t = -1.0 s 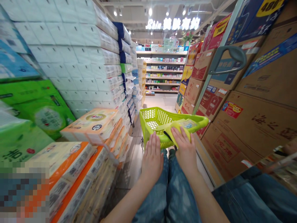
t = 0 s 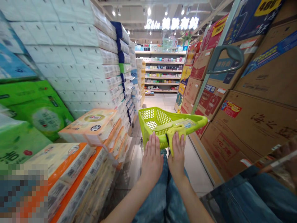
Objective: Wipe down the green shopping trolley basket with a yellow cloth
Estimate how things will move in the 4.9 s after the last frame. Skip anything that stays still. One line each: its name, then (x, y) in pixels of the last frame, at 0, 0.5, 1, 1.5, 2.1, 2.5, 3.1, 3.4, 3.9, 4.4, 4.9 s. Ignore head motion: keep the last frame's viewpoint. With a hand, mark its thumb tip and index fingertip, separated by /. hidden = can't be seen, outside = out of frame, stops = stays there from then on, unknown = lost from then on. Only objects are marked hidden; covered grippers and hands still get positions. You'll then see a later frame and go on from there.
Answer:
yellow cloth: (176, 134) (166, 139) (168, 135) (178, 129) (169, 131) (168, 135) (181, 133) (171, 137) (169, 138) (174, 133) (177, 129)
right hand: (174, 151)/(174, 136) (172, 153)/(167, 140) (174, 150)/(165, 134) (181, 145)/(170, 128) (174, 142)/(163, 130) (172, 148)/(166, 133) (176, 148)/(178, 134) (172, 151)/(169, 140) (168, 152)/(165, 143) (173, 150)/(172, 133) (181, 142)/(170, 129)

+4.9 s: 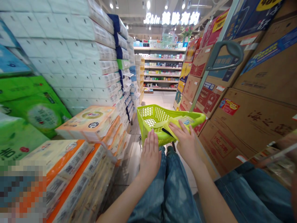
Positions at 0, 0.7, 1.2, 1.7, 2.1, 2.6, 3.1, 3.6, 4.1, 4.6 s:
yellow cloth: (175, 126) (169, 129) (160, 132) (176, 129) (174, 132) (162, 135) (175, 126) (172, 126) (166, 129) (162, 133)
right hand: (179, 139)/(168, 126) (176, 143)/(165, 127) (162, 151)/(156, 134) (172, 148)/(175, 132) (176, 146)/(173, 136) (163, 151)/(160, 139) (176, 144)/(170, 124) (176, 138)/(163, 125) (173, 144)/(161, 128) (163, 151)/(159, 135)

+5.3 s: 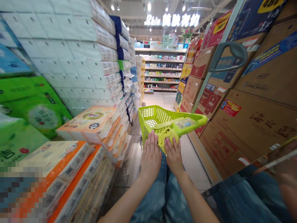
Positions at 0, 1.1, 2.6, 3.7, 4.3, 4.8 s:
yellow cloth: (168, 137) (165, 131) (168, 130) (166, 135) (166, 136) (169, 138)
right hand: (170, 151)/(164, 141) (167, 148)/(160, 130) (172, 140)/(159, 129) (167, 151)/(163, 135) (166, 151)/(166, 140) (169, 152)/(168, 142)

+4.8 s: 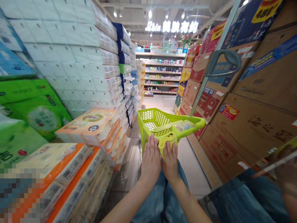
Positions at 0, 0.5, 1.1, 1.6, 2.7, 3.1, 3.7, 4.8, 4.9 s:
yellow cloth: (168, 141) (171, 133) (196, 122) (190, 125) (184, 132) (166, 135) (169, 135) (189, 133) (176, 133)
left hand: (157, 153)/(157, 138) (158, 152)/(156, 137) (158, 153)/(157, 138) (142, 145)/(144, 134) unknown
right hand: (168, 155)/(167, 145) (170, 150)/(166, 132) (200, 132)/(192, 121) (193, 134)/(186, 126) (183, 145)/(182, 132) (165, 149)/(160, 137) (168, 149)/(166, 137) (180, 146)/(187, 134) (172, 148)/(173, 135)

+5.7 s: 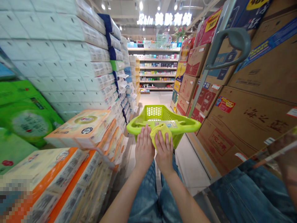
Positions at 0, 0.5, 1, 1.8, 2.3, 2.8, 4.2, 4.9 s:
yellow cloth: (161, 133) (177, 128) (186, 125) (179, 124) (188, 124) (174, 130) (193, 132) (196, 132)
left hand: (151, 142)/(150, 128) (152, 142)/(151, 127) (152, 142)/(151, 127) (153, 142)/(151, 128) (154, 143)/(152, 128) (153, 144)/(152, 129) (154, 145)/(153, 130) (157, 144)/(155, 129)
right hand: (161, 147)/(156, 134) (172, 145)/(174, 128) (186, 138)/(180, 121) (176, 135)/(169, 120) (189, 136)/(180, 120) (174, 144)/(169, 132) (185, 145)/(189, 133) (185, 145)/(193, 132)

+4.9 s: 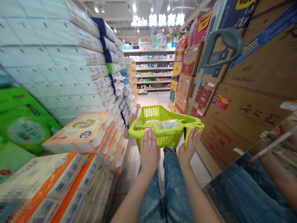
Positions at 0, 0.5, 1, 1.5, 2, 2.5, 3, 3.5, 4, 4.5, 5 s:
yellow cloth: (194, 129) (187, 129) (179, 129) (169, 131) (162, 131) (173, 124) (183, 123) (174, 124) (161, 126) (169, 127) (182, 128)
right hand: (184, 143)/(191, 130) (181, 144)/(183, 130) (177, 143)/(176, 131) (171, 145)/(165, 133) (163, 145)/(156, 133) (171, 137)/(165, 121) (184, 136)/(176, 120) (176, 137)/(166, 121) (162, 136)/(152, 124) (167, 143)/(162, 125) (175, 144)/(178, 130)

